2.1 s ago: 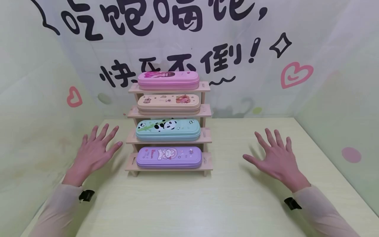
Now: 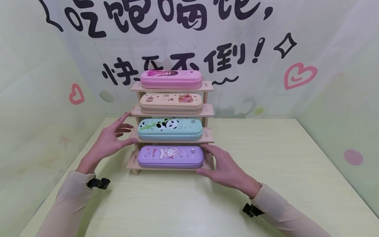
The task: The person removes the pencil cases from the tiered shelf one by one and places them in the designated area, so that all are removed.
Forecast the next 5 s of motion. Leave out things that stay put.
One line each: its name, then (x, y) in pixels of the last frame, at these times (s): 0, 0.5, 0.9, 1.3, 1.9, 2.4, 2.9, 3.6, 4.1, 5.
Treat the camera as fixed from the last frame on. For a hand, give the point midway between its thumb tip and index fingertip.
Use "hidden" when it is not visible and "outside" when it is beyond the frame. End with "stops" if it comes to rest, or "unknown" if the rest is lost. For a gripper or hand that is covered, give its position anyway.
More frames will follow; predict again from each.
purple bunny pencil case: (171, 156) (170, 155) (171, 156) (171, 156) (170, 157) (171, 157) (171, 157) (176, 159) (182, 159) (202, 162)
right hand: (199, 159) (196, 159) (196, 159) (193, 158) (193, 159) (193, 159) (192, 160) (197, 160) (204, 161) (225, 163)

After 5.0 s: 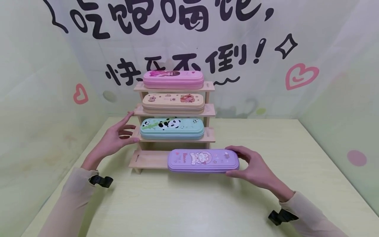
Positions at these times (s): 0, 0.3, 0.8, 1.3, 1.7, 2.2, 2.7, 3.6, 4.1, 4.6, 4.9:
purple bunny pencil case: (203, 161) (212, 160) (224, 160) (240, 158) (251, 151) (257, 144) (254, 140) (250, 132) stops
right hand: (226, 162) (235, 162) (248, 161) (265, 160) (277, 154) (283, 146) (277, 140) (269, 132) (267, 130) stops

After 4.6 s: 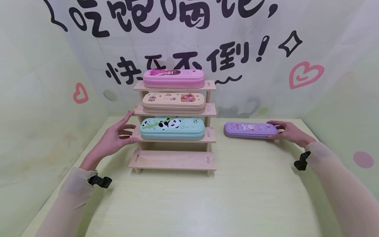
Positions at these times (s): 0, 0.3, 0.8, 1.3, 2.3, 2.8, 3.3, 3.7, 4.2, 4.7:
right hand: (269, 130) (269, 129) (269, 129) (269, 129) (272, 129) (266, 137) (256, 147) (238, 143) (212, 136) (201, 129)

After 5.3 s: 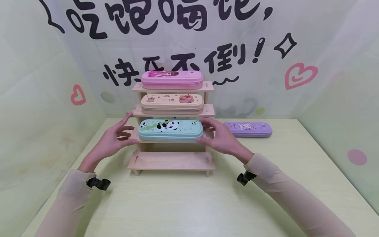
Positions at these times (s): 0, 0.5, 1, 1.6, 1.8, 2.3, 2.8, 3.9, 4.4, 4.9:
mint green panda pencil case: (171, 130) (171, 130) (173, 131) (174, 132) (174, 131) (174, 131) (179, 133) (200, 140) (212, 141) (225, 140)
right hand: (198, 131) (193, 129) (195, 129) (196, 130) (195, 130) (197, 131) (201, 133) (225, 139) (237, 141) (252, 140)

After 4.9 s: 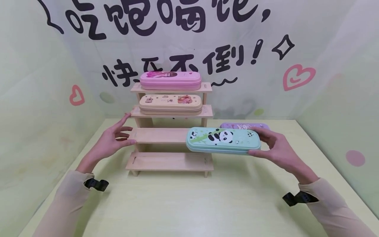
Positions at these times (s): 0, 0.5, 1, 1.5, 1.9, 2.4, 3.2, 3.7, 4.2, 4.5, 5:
mint green panda pencil case: (223, 140) (248, 143) (264, 141) (266, 144) (261, 147) (257, 145) (253, 144) stops
right hand: (250, 141) (268, 143) (283, 144) (288, 146) (282, 146) (279, 145) (275, 143) stops

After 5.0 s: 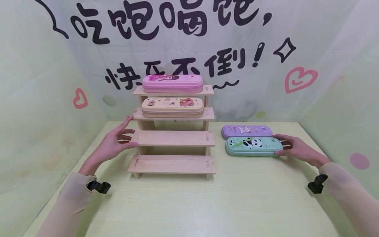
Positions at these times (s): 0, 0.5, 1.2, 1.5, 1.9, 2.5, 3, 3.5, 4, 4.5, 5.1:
right hand: (275, 145) (278, 143) (260, 133) (239, 127) (217, 116) (202, 108) (197, 108) (195, 108) stops

